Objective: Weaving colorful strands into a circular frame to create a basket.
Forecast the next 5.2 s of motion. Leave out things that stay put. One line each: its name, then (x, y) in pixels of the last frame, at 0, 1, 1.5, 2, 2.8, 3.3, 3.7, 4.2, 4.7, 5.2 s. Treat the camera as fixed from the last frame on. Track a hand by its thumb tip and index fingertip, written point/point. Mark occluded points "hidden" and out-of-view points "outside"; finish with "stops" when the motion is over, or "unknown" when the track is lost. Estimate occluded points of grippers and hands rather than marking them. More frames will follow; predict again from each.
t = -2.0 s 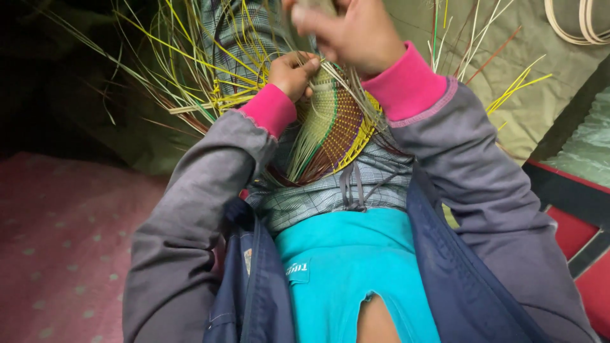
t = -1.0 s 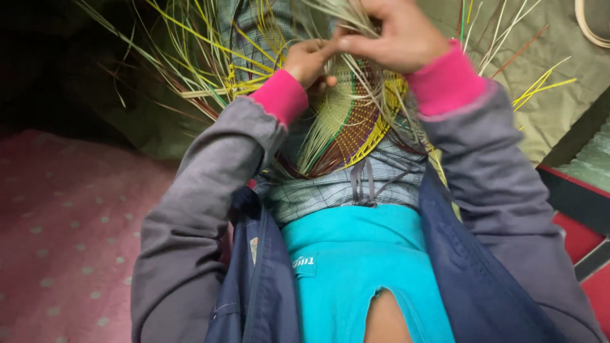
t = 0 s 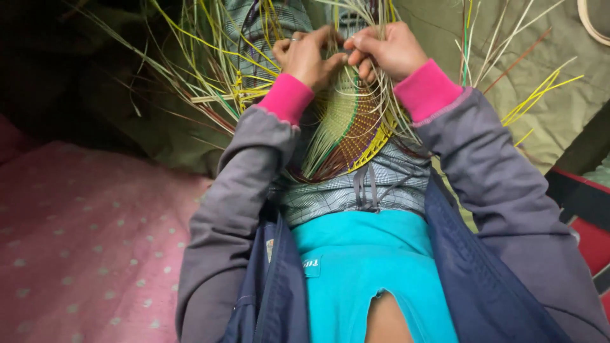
colorful woven basket on circular frame: (332, 105) (330, 110) (332, 104) (337, 106) (336, 113) (338, 114) (333, 110) (339, 115) stops
left hand: (343, 59)/(334, 37) (340, 69)/(345, 54) (336, 70)/(337, 63) (345, 67)/(345, 67) (347, 77)/(349, 65) (344, 74)/(346, 68) (344, 71)/(349, 58) (359, 74)/(358, 63) (349, 66)/(348, 64) (343, 69)/(342, 63)
right hand: (359, 40)/(350, 47) (348, 77)/(348, 74) (360, 70)/(368, 70) outside/(356, 6) (352, 54)/(353, 52) (348, 56)/(354, 57) (358, 78)/(378, 73) (364, 51)/(361, 57) (357, 50)/(357, 44) (360, 70)/(364, 68)

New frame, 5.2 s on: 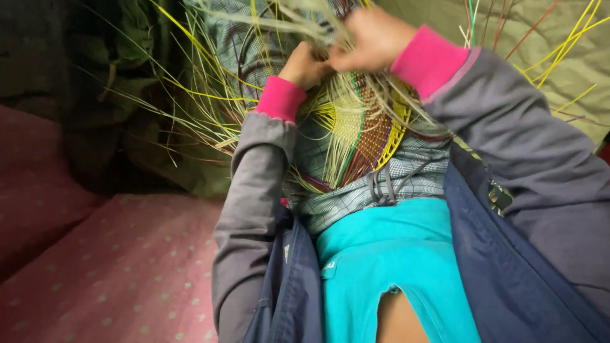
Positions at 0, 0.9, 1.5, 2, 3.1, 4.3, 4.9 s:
left hand: (335, 65)/(336, 59) (339, 51)/(338, 49) (339, 58)/(334, 44) (340, 66)/(335, 59) (339, 63)/(338, 57) (336, 66)/(338, 57) (343, 61)/(342, 51)
right hand: (340, 64)/(345, 60) (324, 31)/(328, 39) (326, 48)/(334, 39) (331, 31)/(334, 40) (354, 29)/(343, 17) (358, 57)/(350, 43) (365, 79)/(353, 78)

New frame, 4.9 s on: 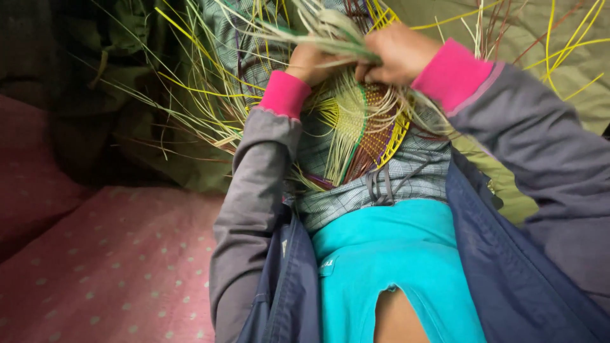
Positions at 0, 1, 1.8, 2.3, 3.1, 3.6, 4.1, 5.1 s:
left hand: (351, 57)/(351, 47) (346, 53)/(341, 40) (346, 53)/(342, 42) (341, 52)/(343, 45) (344, 47)/(340, 49) (348, 46)/(348, 38) (342, 44)/(337, 42) (340, 49)/(343, 32)
right hand: (373, 77)/(361, 75) (342, 22)/(340, 10) (347, 39)/(351, 28) (362, 57)/(369, 44) (329, 2)/(336, 7) (345, 32)/(348, 31) (363, 37)/(362, 42) (333, 36)/(335, 32)

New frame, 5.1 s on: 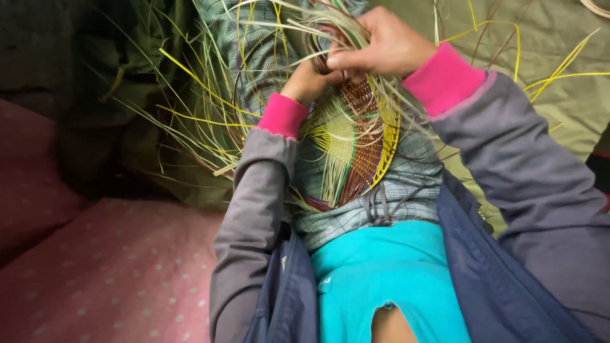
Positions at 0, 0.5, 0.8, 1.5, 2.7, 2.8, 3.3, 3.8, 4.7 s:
left hand: (342, 77)/(344, 62) (339, 76)/(341, 69) (339, 76)/(336, 80) (339, 71)/(333, 73) (339, 71)/(340, 67) (341, 73)/(341, 67) (342, 75)/(343, 69) (341, 64)/(339, 60) (348, 66)/(348, 68)
right hand: (337, 67)/(338, 64) (359, 90)/(376, 86) (359, 79)/(362, 87) (334, 24)/(326, 23) (356, 90)/(371, 88) (358, 86)/(373, 84) (366, 86)/(372, 84) (316, 25)/(324, 40) (340, 35)/(345, 40)

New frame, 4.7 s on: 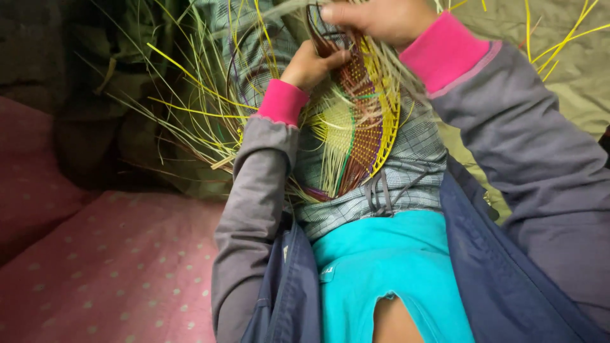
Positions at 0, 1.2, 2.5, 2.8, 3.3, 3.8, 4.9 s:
right hand: (335, 21)/(339, 27) (338, 34)/(339, 35) (362, 71)/(376, 62) (353, 44)/(362, 34) (329, 19)/(330, 19) (338, 25)/(349, 19) (361, 62)/(381, 53)

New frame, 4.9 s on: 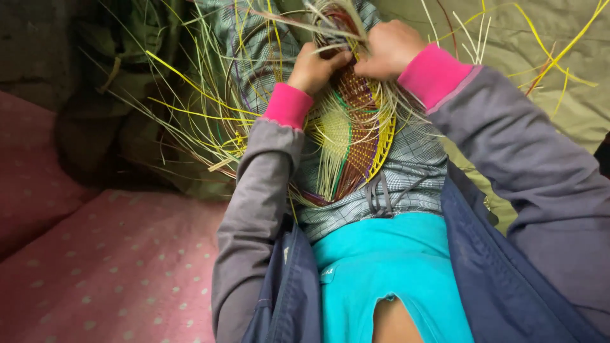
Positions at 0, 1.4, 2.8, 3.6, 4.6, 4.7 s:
left hand: (347, 59)/(347, 52) (347, 55)/(345, 49) (347, 68)/(345, 62) (345, 58)/(344, 58) (341, 54)/(342, 47) (341, 49)/(343, 44)
right hand: (364, 66)/(383, 57) (346, 44)/(350, 25) (375, 59)/(380, 56) (337, 9)/(333, 4) (344, 51)/(343, 43) (344, 59)/(341, 48)

